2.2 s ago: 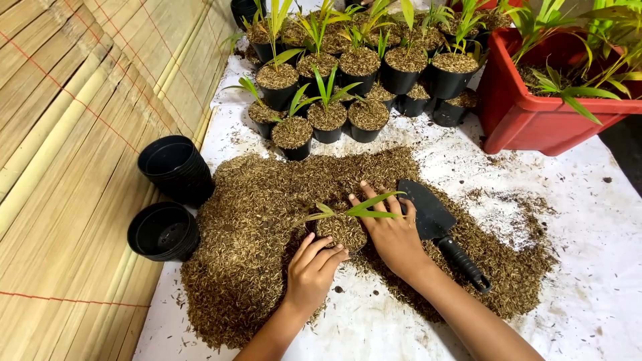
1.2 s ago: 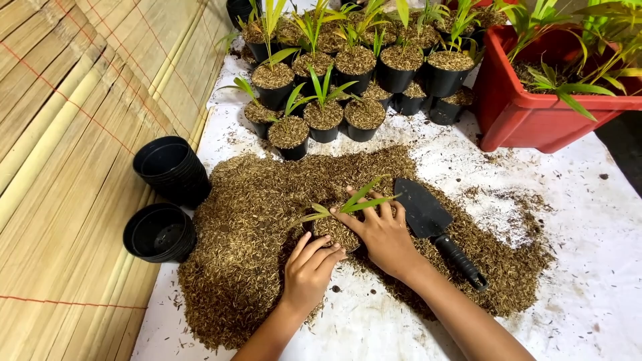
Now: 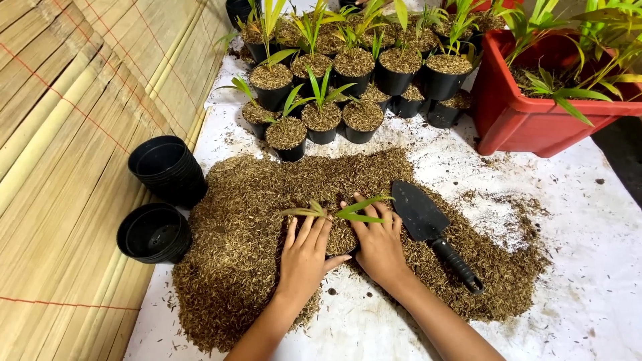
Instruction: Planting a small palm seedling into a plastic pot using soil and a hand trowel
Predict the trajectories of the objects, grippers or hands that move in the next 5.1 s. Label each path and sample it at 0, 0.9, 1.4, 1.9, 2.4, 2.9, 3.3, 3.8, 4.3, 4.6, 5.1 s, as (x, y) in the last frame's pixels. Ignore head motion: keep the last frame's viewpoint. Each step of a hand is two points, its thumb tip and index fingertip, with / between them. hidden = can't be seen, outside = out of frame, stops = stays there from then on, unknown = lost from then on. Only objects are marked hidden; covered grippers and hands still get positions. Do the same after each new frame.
left hand: (351, 258)/(327, 219) (345, 258)/(340, 244) (341, 257)/(344, 252) (333, 258)/(328, 250) (344, 262)/(336, 240) (343, 254)/(330, 229) (342, 259)/(316, 220) (341, 256)/(328, 233) (335, 256)/(333, 236) (338, 258)/(336, 239) (335, 255)/(339, 250)
right hand: (366, 243)/(344, 204) (352, 238)/(343, 224) (361, 241)/(348, 237) (366, 240)/(350, 237) (366, 244)/(349, 240) (350, 237)/(350, 211) (352, 238)/(346, 214) (351, 240)/(345, 221) (350, 247)/(346, 238) (351, 247)/(349, 241) (347, 230)/(337, 205)

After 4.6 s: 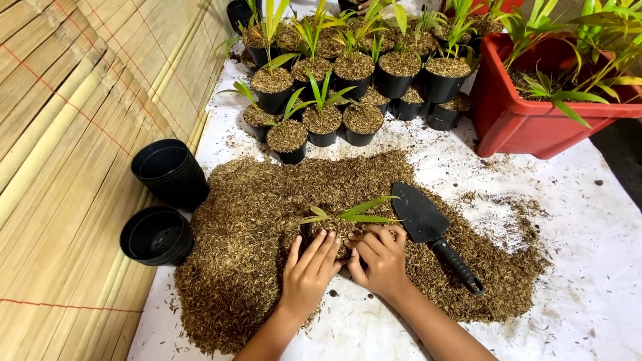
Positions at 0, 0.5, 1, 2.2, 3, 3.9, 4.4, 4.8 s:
left hand: (340, 262)/(338, 242) (337, 258)/(341, 253) (344, 259)/(339, 241) (346, 263)/(331, 213) (349, 263)/(318, 209) (353, 259)/(311, 214) (354, 264)/(315, 214) (349, 262)/(316, 215)
right hand: (353, 251)/(351, 244) (349, 234)/(339, 208) (346, 236)/(338, 214) (350, 238)/(345, 219) (359, 234)/(349, 218) (363, 223)/(348, 207) (355, 229)/(352, 203) (351, 249)/(353, 217)

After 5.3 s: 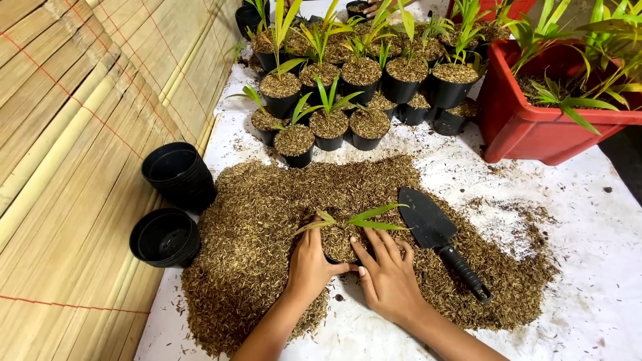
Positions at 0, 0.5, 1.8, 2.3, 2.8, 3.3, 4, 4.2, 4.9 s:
left hand: (354, 266)/(322, 217) (349, 264)/(318, 215) (322, 253)/(312, 215) (350, 262)/(325, 221) (362, 259)/(330, 223) (361, 260)/(341, 236) (360, 260)/(351, 242) (359, 260)/(351, 244) (329, 241)/(332, 241)
right hand: (359, 265)/(356, 237) (357, 271)/(339, 258) (338, 262)/(329, 245) (357, 255)/(342, 237) (366, 248)/(352, 230) (365, 236)/(352, 222) (358, 224)/(343, 213) (359, 224)/(346, 211) (374, 234)/(372, 224)

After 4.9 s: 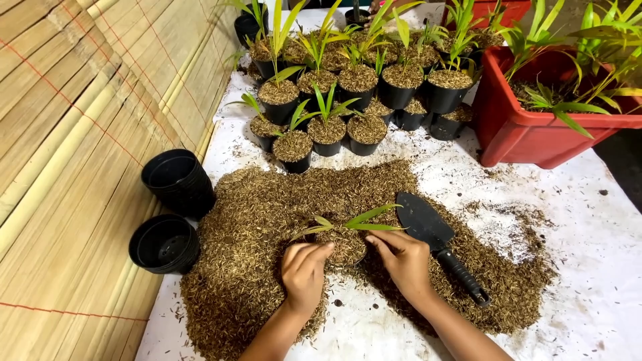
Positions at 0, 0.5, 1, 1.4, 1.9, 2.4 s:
black plastic pot with palm seedling: (341, 247) (342, 247) (339, 243) (388, 174) (408, 134) (405, 129)
left hand: (328, 246)/(331, 246) (318, 237)/(310, 233) (305, 239)/(305, 231) stops
right hand: (372, 239)/(370, 229) (371, 267)/(369, 204) (334, 270)/(367, 202) (375, 200)/(424, 144) (398, 146)/(433, 113) (392, 138)/(429, 109)

